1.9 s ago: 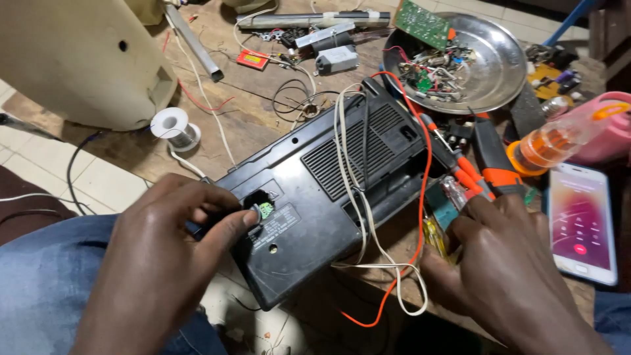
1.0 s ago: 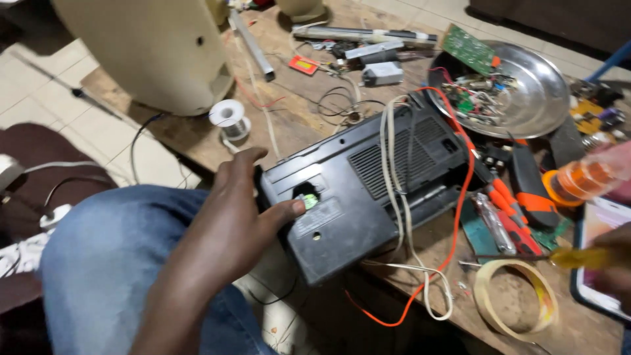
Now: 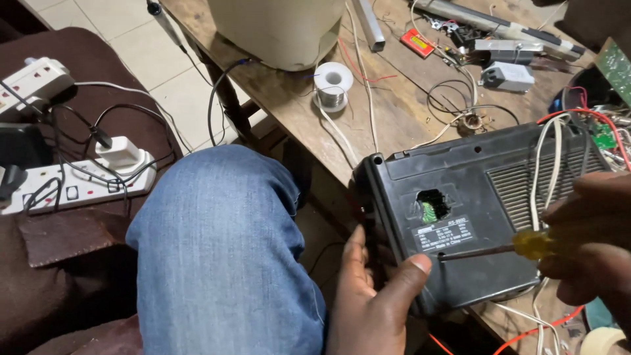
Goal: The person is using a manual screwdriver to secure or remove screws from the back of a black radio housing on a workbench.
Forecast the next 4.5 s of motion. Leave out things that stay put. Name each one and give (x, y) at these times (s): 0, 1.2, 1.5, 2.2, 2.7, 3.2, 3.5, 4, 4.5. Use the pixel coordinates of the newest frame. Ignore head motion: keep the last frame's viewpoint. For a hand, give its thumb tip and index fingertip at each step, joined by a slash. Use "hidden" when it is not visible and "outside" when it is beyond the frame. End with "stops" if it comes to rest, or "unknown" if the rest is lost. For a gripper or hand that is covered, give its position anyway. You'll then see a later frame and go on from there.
yellow-handled screwdriver: (525, 246) hidden hidden hidden (522, 292) (542, 295) (539, 270) (545, 252) hidden
black radio: (483, 215) (485, 210) (485, 203) (517, 217) (515, 225) (525, 224) (523, 223) (535, 222) (540, 220)
left hand: (420, 258)/(364, 224) (423, 255)/(382, 216) (423, 255)/(372, 220) (438, 264)/(397, 222) (438, 265)/(399, 223) (442, 265)/(391, 223) (442, 262)/(389, 224) (448, 262)/(396, 220) (448, 261)/(394, 218)

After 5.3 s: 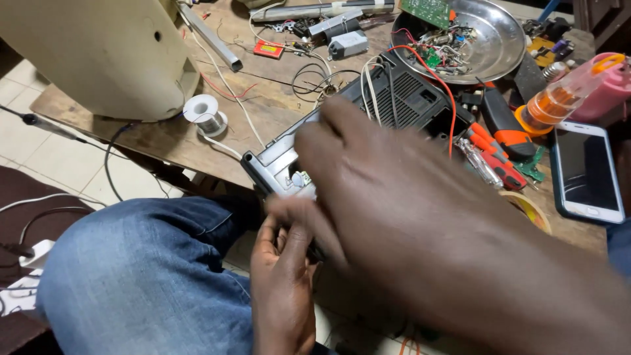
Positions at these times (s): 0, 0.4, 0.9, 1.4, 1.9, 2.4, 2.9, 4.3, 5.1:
yellow-handled screwdriver: hidden (328, 193) (328, 161) (324, 173) (319, 187) (336, 174) (313, 177) (299, 162) (314, 174)
black radio: (345, 150) (344, 149) (344, 149) (345, 151) (341, 152) (337, 152) (350, 150) (367, 140) (363, 143)
left hand: (306, 211)/(273, 197) (307, 212)/(271, 196) (308, 215)/(268, 197) (307, 202)/(259, 183) (303, 205)/(252, 185) (304, 204)/(247, 183) (317, 218)/(297, 159) (348, 179)/(317, 165) (339, 177)/(325, 172)
right hand: (311, 200)/(297, 172) (323, 201)/(303, 173) (325, 195)/(299, 168) (321, 203)/(287, 176) (319, 196)/(269, 167) (328, 210)/(277, 187) (313, 189)/(270, 147) (391, 219)/(383, 215) (388, 223)/(382, 215)

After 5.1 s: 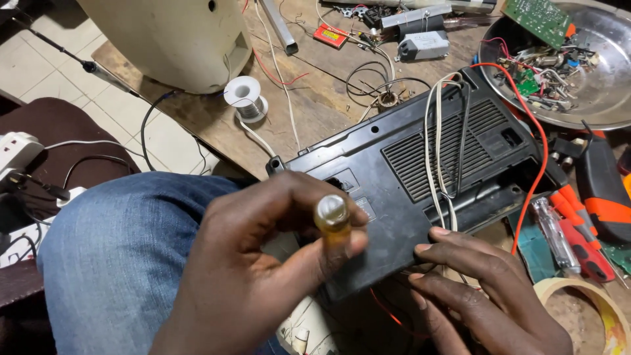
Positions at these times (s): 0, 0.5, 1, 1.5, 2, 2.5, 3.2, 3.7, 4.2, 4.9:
yellow-handled screwdriver: (334, 225) (331, 225) (326, 227) (337, 213) (322, 205) (338, 205) (330, 210) (329, 207) (336, 216) (312, 187)
black radio: (409, 182) (412, 185) (416, 186) (421, 188) (419, 187) (417, 186) (421, 193) stops
roll of masking tape: (584, 321) (584, 321) (584, 321) (584, 321) (584, 321) (584, 321) (584, 321) (575, 329) outside outside
left hand: (364, 237)/(349, 224) (367, 242)/(353, 220) (364, 246)/(346, 208) (362, 238)/(369, 205) (372, 244)/(321, 199) (374, 239)/(349, 200) (377, 238)/(348, 222) (370, 245)/(370, 230) (364, 254)/(365, 239) (357, 234)/(344, 223)
right hand: (414, 289)/(410, 277) (410, 287)/(410, 277) (420, 291)/(417, 281) (421, 294)/(421, 283) (419, 300)/(420, 284) (418, 301)/(418, 284) (563, 278)/(563, 269) outside/(538, 276) outside/(578, 314) (592, 305)/(609, 290)

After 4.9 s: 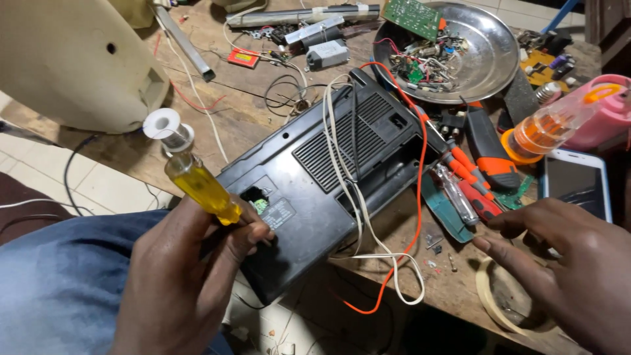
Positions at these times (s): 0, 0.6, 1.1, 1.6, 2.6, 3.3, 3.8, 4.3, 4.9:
yellow-handled screwdriver: (209, 194) (229, 210) (211, 228) (250, 229) hidden hidden (222, 198) (225, 207) (228, 218)
left hand: (259, 228)/(248, 221) (266, 237)/(250, 231) (260, 245)/(269, 238) (282, 247)/(254, 248) (251, 245)/(235, 258) (250, 244)/(231, 263) (244, 236)/(242, 232) (258, 240)/(239, 251) (258, 244)/(250, 251)
right hand: (482, 245)/(496, 230) (474, 239)/(479, 230) (456, 244)/(460, 240) (358, 275)/(367, 247) (232, 226)/(184, 214) (235, 235)/(196, 188) (239, 232)/(194, 235) (232, 246)/(190, 214) (236, 238)/(200, 190)

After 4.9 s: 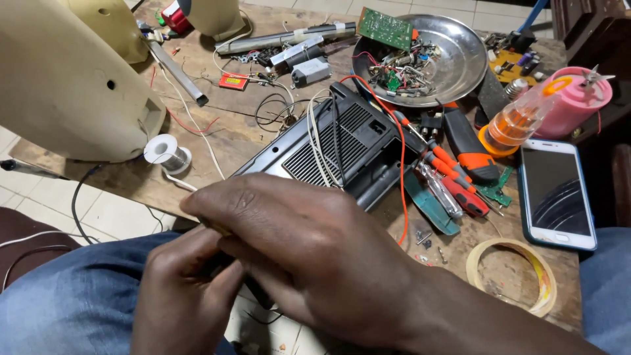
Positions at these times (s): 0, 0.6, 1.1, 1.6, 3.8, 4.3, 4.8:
yellow-handled screwdriver: (219, 229) (215, 213) hidden hidden (258, 218) (242, 214) (223, 208)
left hand: (251, 252)/(244, 259) (236, 256)/(225, 269) (252, 244)/(241, 254) (248, 246)/(233, 262) (254, 294)/(220, 249) unknown
right hand: (219, 242)/(187, 205) (226, 243)/(186, 236) (234, 228)/(194, 223) (232, 239)/(191, 227) (259, 244)/(253, 197) unknown

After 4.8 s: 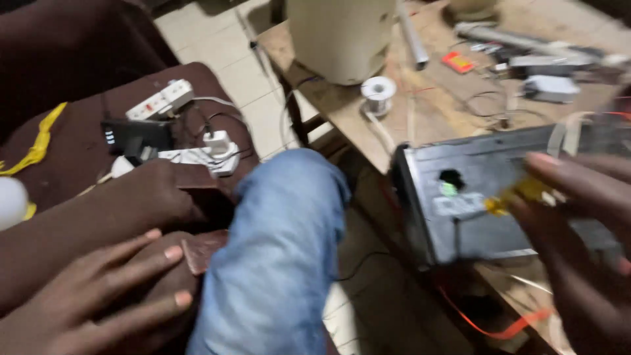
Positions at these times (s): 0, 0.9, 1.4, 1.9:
yellow-handled screwdriver: (513, 197) (480, 204) (465, 219) (453, 231)
black radio: (508, 197) (502, 218) (488, 213) (488, 217)
left hand: (149, 344)/(183, 296) (416, 189)/(396, 180) (437, 185)/(426, 168) (443, 182)/(414, 162)
right hand: (517, 203)/(536, 163) (505, 215)/(508, 181) unknown

